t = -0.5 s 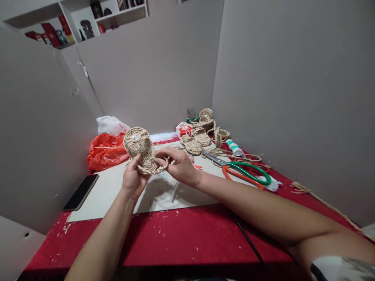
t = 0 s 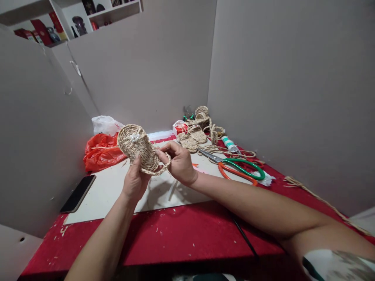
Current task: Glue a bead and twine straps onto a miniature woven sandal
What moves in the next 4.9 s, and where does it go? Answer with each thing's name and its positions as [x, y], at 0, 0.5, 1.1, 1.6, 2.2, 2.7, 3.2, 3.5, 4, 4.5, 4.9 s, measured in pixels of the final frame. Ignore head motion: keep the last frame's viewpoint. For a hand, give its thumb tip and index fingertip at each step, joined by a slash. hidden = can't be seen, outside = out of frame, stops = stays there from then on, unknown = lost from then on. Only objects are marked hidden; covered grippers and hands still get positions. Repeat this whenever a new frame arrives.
miniature woven sandal with bead and braided strap: [138, 148] [137, 150] [135, 153] [126, 152] [129, 153] [133, 153] [139, 155] [135, 154] [139, 158] [140, 159] [147, 160]
left hand: [143, 154]/[149, 147] [160, 167]/[154, 154] [155, 161]/[152, 161] [146, 158]/[142, 156] [146, 157]/[141, 154] [150, 160]/[147, 161] [155, 162]/[151, 165] [149, 160]/[147, 165] [155, 168]/[152, 164] [155, 169]/[153, 166] [161, 174]/[159, 168]
right hand: [158, 152]/[160, 155] [156, 150]/[162, 154] [158, 159]/[161, 160] [152, 162]/[151, 160] [154, 165]/[149, 153] [147, 180]/[138, 163] [147, 181]/[138, 176] [155, 179]/[144, 167] [158, 172]/[163, 167] [161, 173]/[158, 174] [167, 173]/[164, 176]

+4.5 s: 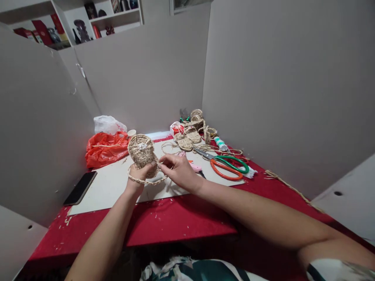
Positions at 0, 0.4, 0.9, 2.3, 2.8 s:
pink hot glue gun: [194, 167] [194, 167] [194, 167] [194, 167] [183, 162]
left hand: [155, 162]/[153, 160] [161, 166]/[159, 162] [163, 165]/[160, 162] [152, 160]/[152, 161] [150, 160]/[150, 159]
right hand: [160, 165]/[158, 166] [166, 165]/[163, 168] [166, 165]/[166, 168] [176, 155]/[176, 152] [187, 165]/[188, 162]

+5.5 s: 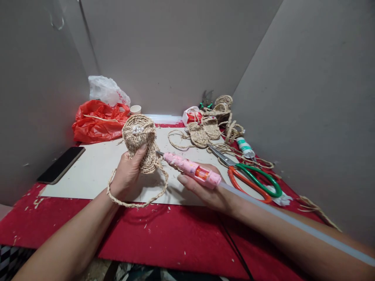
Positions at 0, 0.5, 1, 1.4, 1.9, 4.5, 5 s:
miniature woven sandal with bead and braided strap: [141, 142] [140, 143] [140, 143] [140, 144] [140, 144] [130, 140] [134, 141]
left hand: [148, 146]/[151, 145] [146, 146]/[151, 147] [144, 146]/[151, 146] [143, 146]/[150, 145] [144, 147]/[151, 148] [135, 140]/[142, 140] [139, 144]/[146, 146]
right hand: [178, 177]/[167, 168] [178, 179]/[166, 163] [176, 181]/[162, 163] [175, 183]/[162, 163] [177, 181]/[164, 162] [193, 171]/[200, 170] [154, 174]/[159, 168]

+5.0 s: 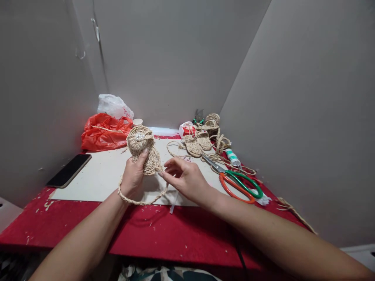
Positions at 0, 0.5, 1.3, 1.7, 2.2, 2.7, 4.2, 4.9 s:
miniature woven sandal with bead and braided strap: [144, 148] [146, 148] [147, 151] [148, 152] [148, 150] [148, 151] [150, 152] [143, 151]
left hand: [148, 150]/[152, 153] [151, 151]/[154, 154] [153, 153]/[156, 154] [157, 158]/[159, 158] [161, 161]/[160, 158] [161, 161]/[159, 158] [162, 162]/[161, 163] [155, 157]/[153, 159]
right hand: [161, 175]/[164, 171] [164, 167]/[162, 169] [164, 164]/[163, 167] [164, 166]/[165, 172] stops

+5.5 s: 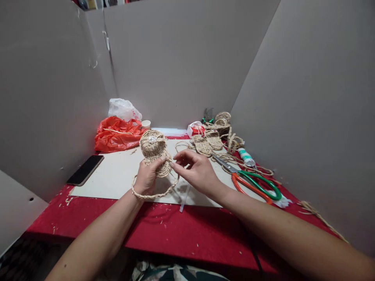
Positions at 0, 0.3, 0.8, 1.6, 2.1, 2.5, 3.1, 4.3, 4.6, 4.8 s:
miniature woven sandal with bead and braided strap: [155, 152] [155, 151] [156, 153] [151, 150] [165, 139] [190, 132] [191, 137] [184, 146] [181, 147] [179, 147]
left hand: [166, 157]/[166, 156] [166, 156]/[165, 156] [167, 159]/[167, 157] [163, 154]/[164, 157] [167, 154]/[176, 159] [175, 180]/[169, 191] [190, 189]/[187, 197] [181, 161]/[175, 161] [176, 160]/[169, 160] [174, 160]/[167, 160]
right hand: [172, 164]/[175, 163] [173, 163]/[174, 167] [171, 164]/[171, 169] [162, 164]/[163, 164] [174, 146]/[175, 155] [195, 134]/[198, 144] [197, 141]/[199, 151] [200, 150]/[193, 164] [193, 156]/[193, 164] [191, 161]/[190, 162]

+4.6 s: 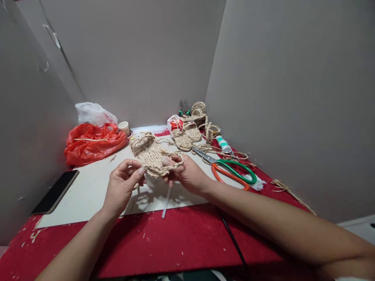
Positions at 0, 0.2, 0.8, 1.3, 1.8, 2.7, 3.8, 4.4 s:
miniature woven sandal with bead and braided strap: [149, 154] [147, 153] [145, 153] [143, 154] [139, 151] [144, 157] [139, 163] [139, 167]
left hand: [145, 169]/[140, 170] [143, 169]/[138, 169] [141, 171]/[136, 166] [139, 173]/[138, 171] [139, 171]/[137, 169] [145, 178]/[145, 170] [152, 180]/[151, 176] [152, 181]/[152, 175]
right hand: [160, 163]/[165, 169] [159, 168]/[162, 168] [157, 170]/[161, 171] [156, 178]/[159, 176] [166, 154]/[167, 152] [166, 166]/[163, 168] [159, 179]/[156, 180] [162, 178]/[155, 178]

